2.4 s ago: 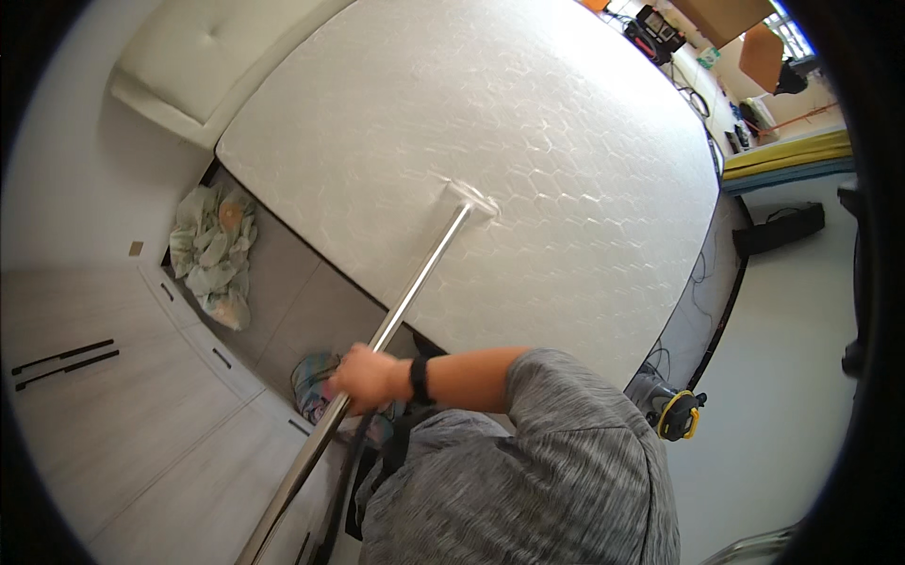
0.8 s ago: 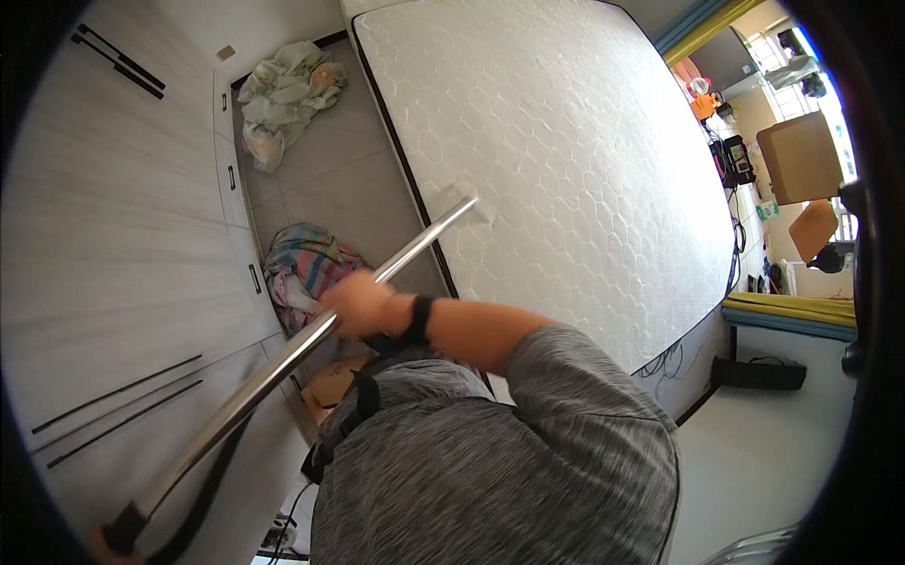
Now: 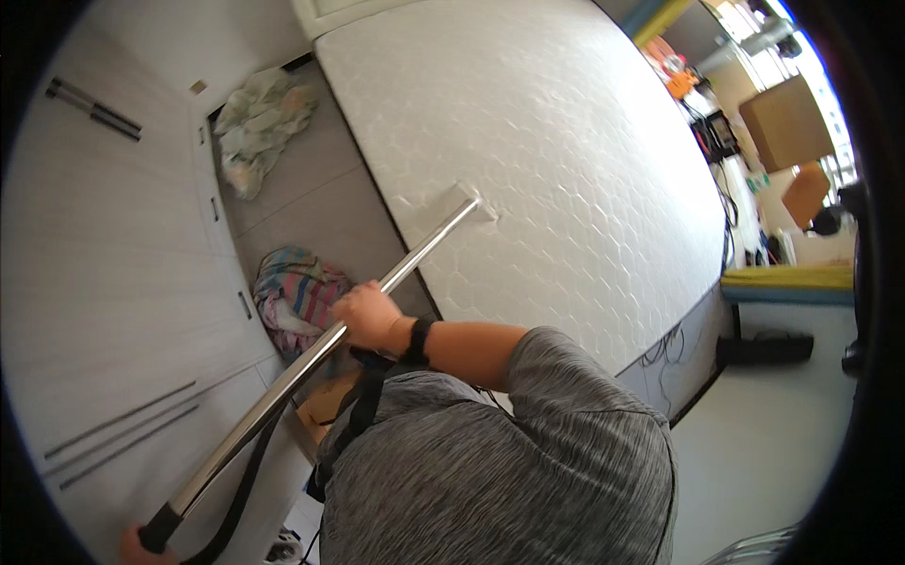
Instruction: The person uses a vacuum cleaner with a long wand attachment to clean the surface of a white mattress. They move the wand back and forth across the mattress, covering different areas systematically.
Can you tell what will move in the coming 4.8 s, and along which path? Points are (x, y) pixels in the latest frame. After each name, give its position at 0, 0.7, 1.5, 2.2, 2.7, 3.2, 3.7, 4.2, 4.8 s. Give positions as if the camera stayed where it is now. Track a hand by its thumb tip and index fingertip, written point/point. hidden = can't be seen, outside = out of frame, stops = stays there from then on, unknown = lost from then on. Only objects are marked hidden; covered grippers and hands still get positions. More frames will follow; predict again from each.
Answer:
metal vacuum wand with black hose: (353, 319) (521, 261) (431, 385) (426, 385) (429, 398) (345, 482) (407, 429) (418, 447) (469, 429)
left hand: (157, 545)/(143, 531) (408, 332)/(409, 319) outside outside/(254, 558) outside outside outside outside outside/(290, 563)
right hand: (352, 332)/(349, 321) (567, 242)/(573, 214) (428, 394)/(427, 383) (428, 403)/(428, 391) (451, 365)/(448, 357) (355, 475)/(352, 465) (431, 374)/(432, 363) (410, 452)/(408, 441) (493, 371)/(501, 356)

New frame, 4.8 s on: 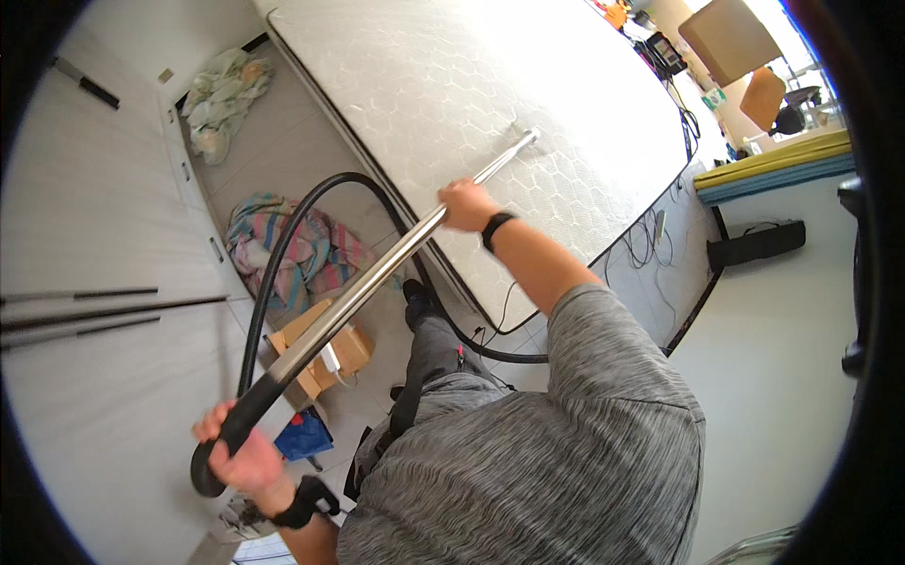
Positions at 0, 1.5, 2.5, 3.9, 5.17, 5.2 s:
metal vacuum wand with black hose: (412, 240) (541, 261) (501, 210) (516, 255) (530, 250) (524, 259)
black and silver vacuum floor head: hidden outside (239, 547) (228, 511) hidden hidden
left hand: (219, 451)/(209, 439) (439, 414)/(422, 419) (278, 488)/(264, 516) (249, 472)/(251, 495) outside/(242, 559) outside/(238, 555)
right hand: (444, 223)/(449, 207) (559, 213)/(557, 194) (501, 238)/(510, 203) (519, 267)/(519, 252) (504, 271)/(510, 260) (500, 274)/(506, 263)

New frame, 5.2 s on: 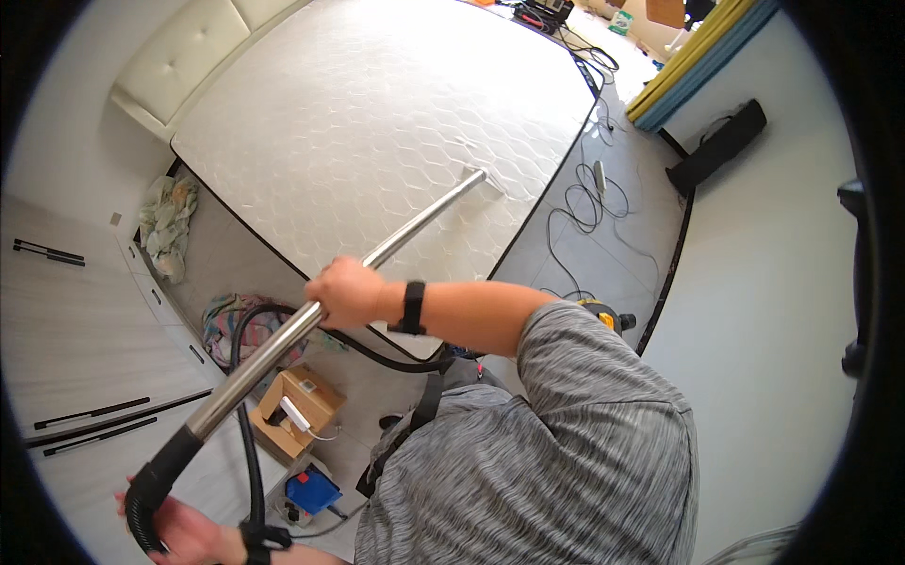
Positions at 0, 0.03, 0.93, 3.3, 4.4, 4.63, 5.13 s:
metal vacuum wand with black hose: (320, 308) (320, 317) (405, 279) (337, 405) (391, 293) (442, 230) (441, 468)
left hand: (148, 537)/(143, 526) (144, 536)/(140, 523) (255, 466)/(256, 458) outside (233, 526)/(237, 515) (313, 422)/(314, 418) outside
right hand: (329, 326)/(330, 315) (325, 331)/(325, 320) (433, 260)/(431, 243) (331, 429)/(329, 422) (403, 286)/(401, 282) (459, 214)/(455, 204) (442, 416)/(435, 411)

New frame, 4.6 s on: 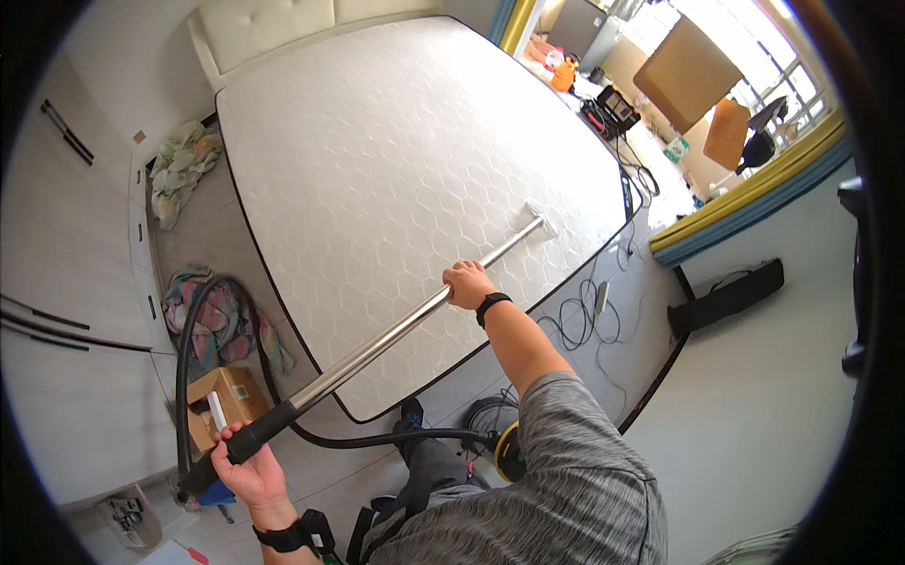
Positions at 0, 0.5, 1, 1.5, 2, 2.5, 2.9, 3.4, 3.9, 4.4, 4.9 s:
metal vacuum wand with black hose: (420, 314) (330, 540) outside (288, 562) outside (221, 493) outside outside outside (343, 534) (357, 506)
right hand: (445, 299)/(446, 287) (352, 489)/(346, 482) outside (300, 495)/(288, 484) (311, 531)/(304, 525) (242, 420)/(237, 403) (270, 534)/(264, 524) outside outside/(296, 563) (376, 462)/(384, 455) (382, 457)/(384, 452)

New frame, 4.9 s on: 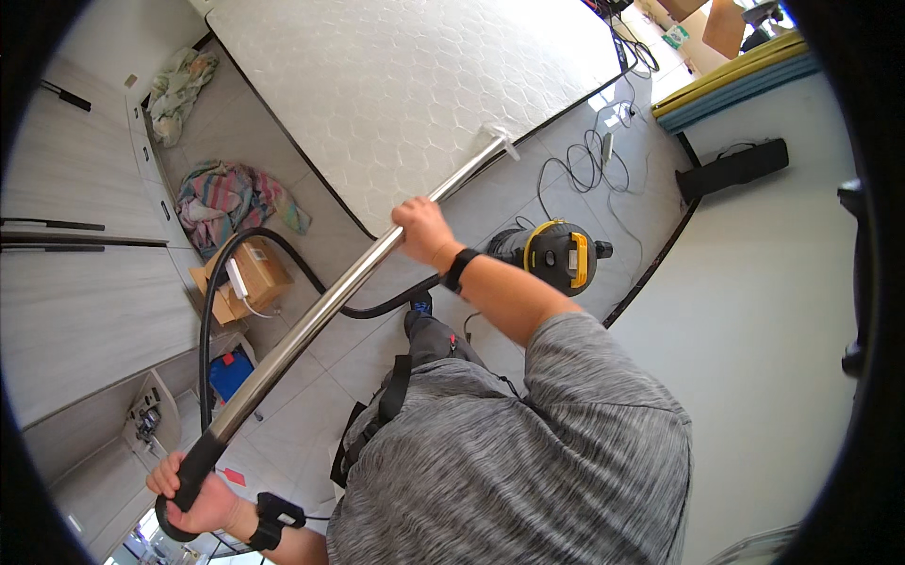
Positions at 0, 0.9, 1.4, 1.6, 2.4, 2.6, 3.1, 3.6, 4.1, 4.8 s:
metal vacuum wand with black hose: (372, 257) (292, 439) (305, 459) (316, 457) (302, 449) (309, 454) (309, 456) (277, 423) (209, 305) (152, 194)
left hand: (172, 502)/(164, 494) outside outside outside outside outside outside outside (235, 564)/(227, 564) (97, 395)/(95, 405)
right hand: (399, 238)/(401, 227) (302, 400)/(298, 396) (321, 413)/(314, 409) (327, 427)/(320, 422) (315, 412)/(311, 410) (318, 417)/(313, 413) (322, 416)/(318, 410) (296, 327)/(290, 322) (252, 235)/(243, 230) (205, 159)/(198, 156)

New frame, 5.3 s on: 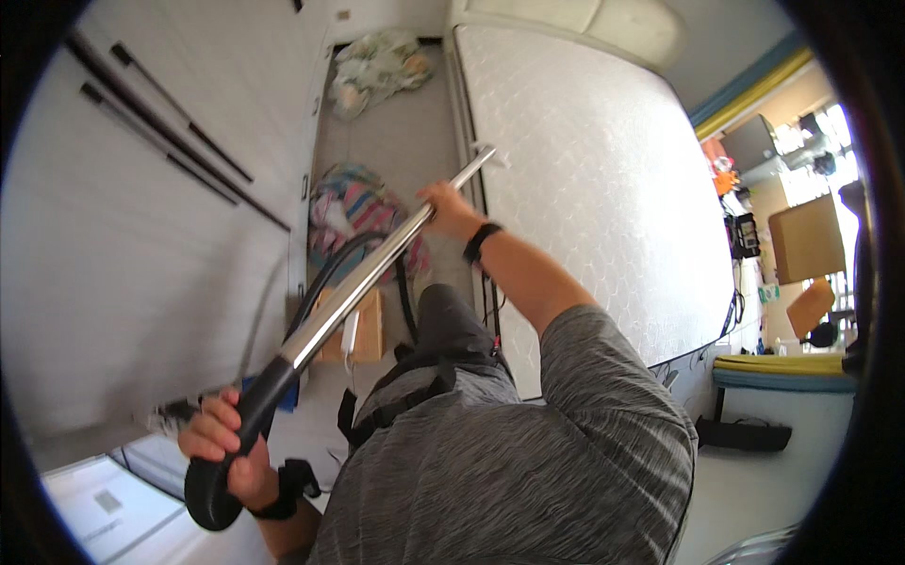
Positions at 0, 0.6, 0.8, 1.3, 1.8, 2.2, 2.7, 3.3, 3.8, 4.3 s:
metal vacuum wand with black hose: (393, 247) (406, 121) (428, 63) (411, 70) (421, 19) outside outside outside outside outside
left hand: (245, 464)/(217, 452) (236, 254)/(212, 276) (321, 106)/(292, 114) (216, 120)/(217, 134) (332, 27)/(311, 34) outside outside outside outside outside
right hand: (420, 228)/(417, 199) (412, 144)/(413, 130) (428, 88)/(430, 81) (409, 108)/(409, 96) (420, 42)/(420, 37) (423, 21)/(426, 17) (414, 20)/(417, 15) (394, 4)/(397, 2) (477, 5)/(481, 1) (452, 1)/outside

